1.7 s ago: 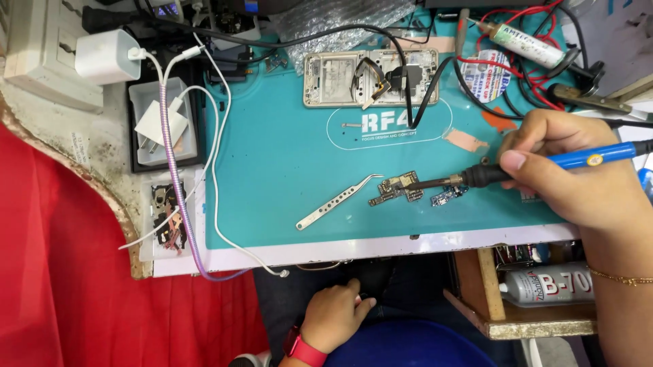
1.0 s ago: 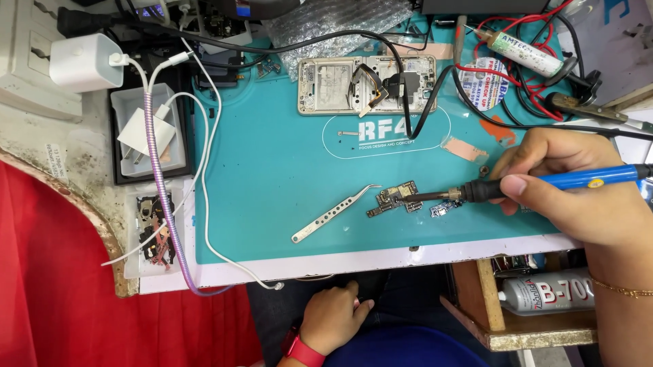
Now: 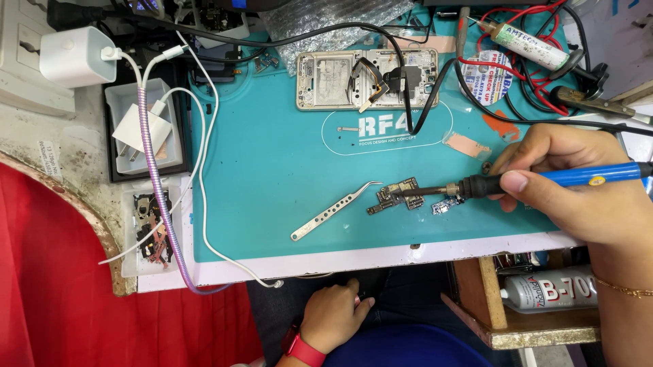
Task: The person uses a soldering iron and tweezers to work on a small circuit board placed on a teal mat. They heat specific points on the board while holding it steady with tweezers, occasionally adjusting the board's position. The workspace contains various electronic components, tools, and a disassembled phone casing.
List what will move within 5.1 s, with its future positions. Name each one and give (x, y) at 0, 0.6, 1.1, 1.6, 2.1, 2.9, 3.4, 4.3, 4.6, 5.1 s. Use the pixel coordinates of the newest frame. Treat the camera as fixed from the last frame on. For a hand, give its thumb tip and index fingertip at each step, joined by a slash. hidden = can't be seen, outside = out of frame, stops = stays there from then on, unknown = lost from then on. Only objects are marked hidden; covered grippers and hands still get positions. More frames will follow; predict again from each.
right hand: (503, 177)/(520, 180) (509, 173)/(526, 179) (509, 172)/(528, 177) (509, 172)/(526, 177) (509, 170)/(527, 178) (508, 177)/(524, 177) (509, 189)/(525, 180) stops

